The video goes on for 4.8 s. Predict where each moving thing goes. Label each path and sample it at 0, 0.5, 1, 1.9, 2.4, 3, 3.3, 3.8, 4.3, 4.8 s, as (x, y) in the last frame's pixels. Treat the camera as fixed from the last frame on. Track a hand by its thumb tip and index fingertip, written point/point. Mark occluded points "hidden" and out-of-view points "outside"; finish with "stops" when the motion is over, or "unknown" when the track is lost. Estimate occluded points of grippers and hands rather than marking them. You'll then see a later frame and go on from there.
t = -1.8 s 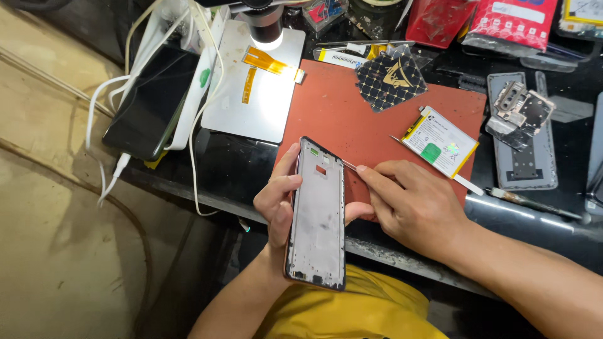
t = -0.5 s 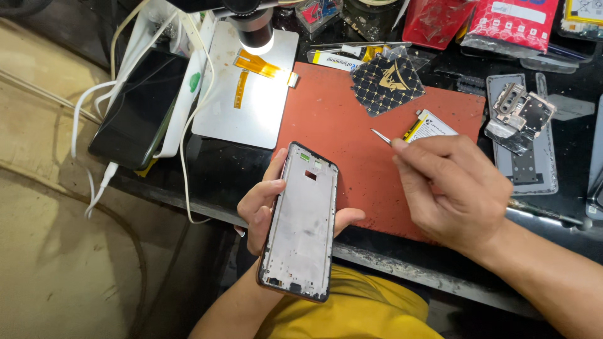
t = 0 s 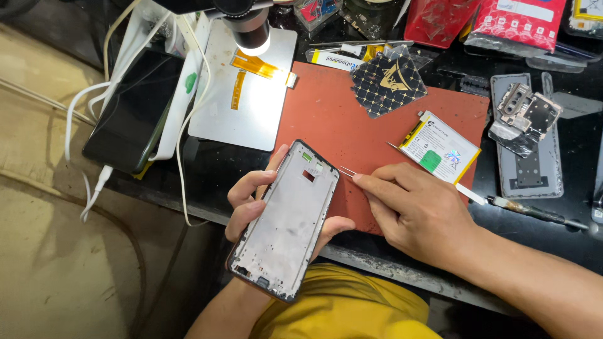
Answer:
smartphone frame with silver inner plate: (285, 219) (289, 219) (287, 225) (286, 222) (289, 232) (282, 215) (282, 205) (280, 209) stops
metal tweezers: (351, 174) (345, 170) (348, 170) (340, 172) (342, 174) (337, 167) (340, 164) (344, 170) (336, 165) (343, 170)
left hand: (356, 224)/(257, 207) (359, 220)/(264, 203) (356, 224)/(260, 212) (356, 222)/(252, 207) (357, 229)/(257, 216) (347, 217)/(264, 173) (346, 205)/(285, 151) (344, 207)/(260, 172) stops
right hand: (371, 189)/(358, 178) (370, 189)/(353, 176) (368, 188)/(353, 175) (356, 193)/(347, 175) (360, 193)/(348, 177) (357, 192)/(346, 173) (360, 192)/(347, 172) (364, 192)/(352, 174) (356, 187)/(349, 171) (360, 192)/(350, 176)

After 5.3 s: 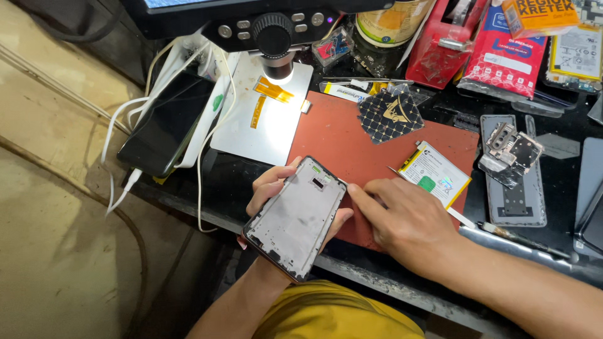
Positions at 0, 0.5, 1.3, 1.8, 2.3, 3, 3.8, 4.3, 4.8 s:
smartphone frame with silver inner plate: (297, 218) (297, 219) (296, 219) (297, 219) (298, 222) (301, 223) (302, 223) (296, 223) (283, 251)
metal tweezers: (345, 183) (344, 187) (345, 179) (338, 178) (346, 184) (337, 174) (341, 181) (342, 179) (384, 185)
left hand: (351, 212)/(277, 184) (349, 216)/(277, 190) (350, 212)/(277, 189) (350, 217)/(280, 192) (350, 216)/(282, 196) (350, 220)/(286, 201) (349, 218)/(289, 201) (347, 220)/(279, 203) (345, 265)/(254, 241)
right hand: (369, 203)/(355, 188) (364, 210)/(350, 189) (361, 205)/(349, 183) (355, 197)/(345, 181) (369, 199)/(354, 188) (358, 195)/(344, 176) (360, 200)/(350, 183) (360, 197)/(349, 181) (391, 192)/(385, 188)

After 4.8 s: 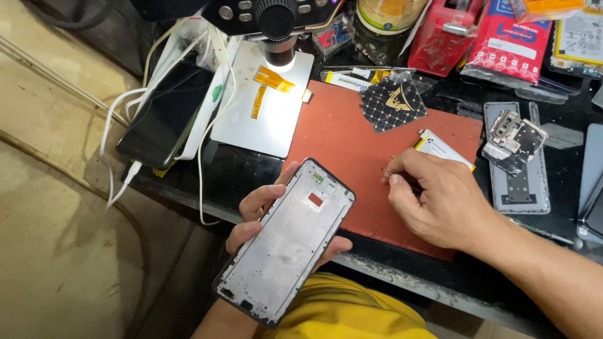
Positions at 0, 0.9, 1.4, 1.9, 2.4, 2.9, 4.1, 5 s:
smartphone frame with silver inner plate: (286, 240) (301, 225) (302, 226) (311, 234) (313, 235) (305, 229) stops
metal tweezers: (386, 175) (351, 187) (350, 187) (341, 180) (338, 178) (352, 186) (346, 185) (341, 174)
left hand: (349, 254)/(258, 230) (352, 220)/(283, 194) (356, 221)/(284, 198) (358, 229)/(296, 211) (361, 228)/(301, 214) (357, 227)/(287, 199) (355, 224)/(287, 199) (357, 227)/(289, 205)
right hand: (393, 181)/(387, 178) (368, 205)/(354, 188) (367, 204)/(352, 188) (355, 211)/(343, 182) (353, 215)/(343, 180) (367, 207)/(356, 185) (354, 210)/(352, 189) (359, 198)/(347, 182)

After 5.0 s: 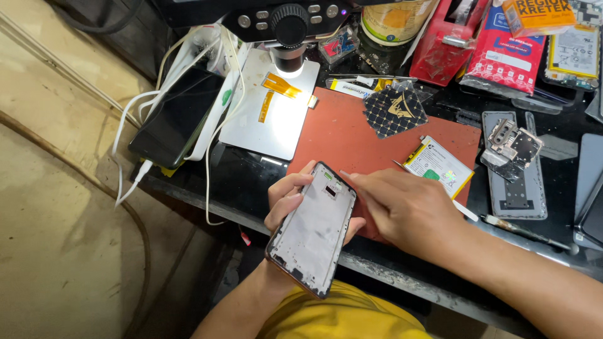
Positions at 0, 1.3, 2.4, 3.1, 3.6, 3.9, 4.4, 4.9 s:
smartphone frame with silver inner plate: (313, 227) (290, 238) (286, 234) (289, 236) (288, 236) (294, 237) (294, 237) (311, 229)
metal tweezers: (346, 175) (403, 146) (357, 197) (367, 187) (360, 196) (359, 197) (362, 198) (353, 183)
left hand: (361, 224)/(298, 200) (349, 264)/(273, 201) (331, 268)/(272, 191) (337, 269)/(276, 193) (339, 269)/(276, 193) (343, 268)/(284, 189) (345, 270)/(286, 185) (365, 239)/(296, 191)
right hand: (362, 198)/(351, 182) (417, 138)/(399, 139) (378, 194)/(359, 193) (383, 193)/(368, 190) (379, 200)/(362, 190) (390, 198)/(362, 191) (392, 198)/(367, 194) (376, 205)/(352, 172)

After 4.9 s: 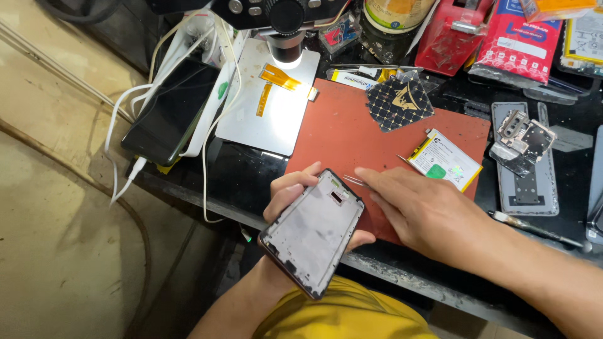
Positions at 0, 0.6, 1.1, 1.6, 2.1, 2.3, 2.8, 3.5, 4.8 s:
smartphone frame with silver inner plate: (314, 231) (317, 225) (318, 225) (318, 226) (318, 226) (319, 226) (320, 227) (323, 240) (325, 244)
metal tweezers: (357, 181) (350, 182) (351, 181) (347, 180) stops
left hand: (370, 241)/(298, 192) (377, 228)/(300, 172) (378, 222)/(309, 172) (378, 221)/(308, 176) (378, 217)/(306, 176) (379, 219)/(308, 176) (377, 225)/(310, 178) (368, 236)/(314, 199) (372, 236)/(325, 204)
right hand: (381, 204)/(356, 170) (367, 197)/(353, 185) (362, 202)/(349, 188) (365, 194)/(351, 184) (361, 198)/(346, 184) (363, 203)/(351, 190) (358, 210)/(350, 188) (360, 207)/(351, 185) (366, 203)/(353, 185)

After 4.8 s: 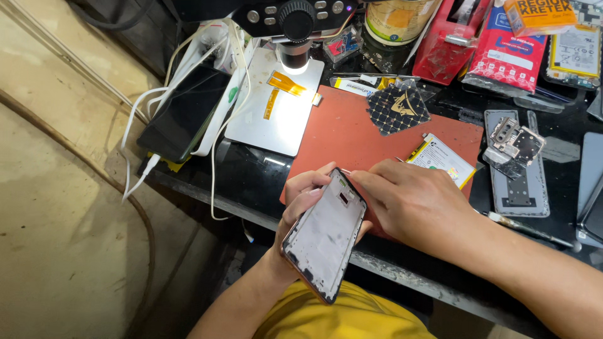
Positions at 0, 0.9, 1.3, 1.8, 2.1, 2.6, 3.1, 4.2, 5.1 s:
smartphone frame with silver inner plate: (326, 233) (356, 223) (350, 225) (349, 228) (349, 231) stops
metal tweezers: (348, 172) (394, 165) (382, 164) (363, 174) stops
left hand: (370, 228)/(327, 193) (357, 192)/(360, 149) (353, 186)/(350, 166) (352, 184)/(349, 170) stops
right hand: (365, 199)/(353, 182) (382, 186)/(369, 170) (385, 182)/(381, 154) (386, 201)/(369, 181) (391, 203)/(370, 183) (386, 204)/(369, 184) (384, 203)/(369, 183) (378, 209)/(371, 183) (381, 202)/(370, 180)

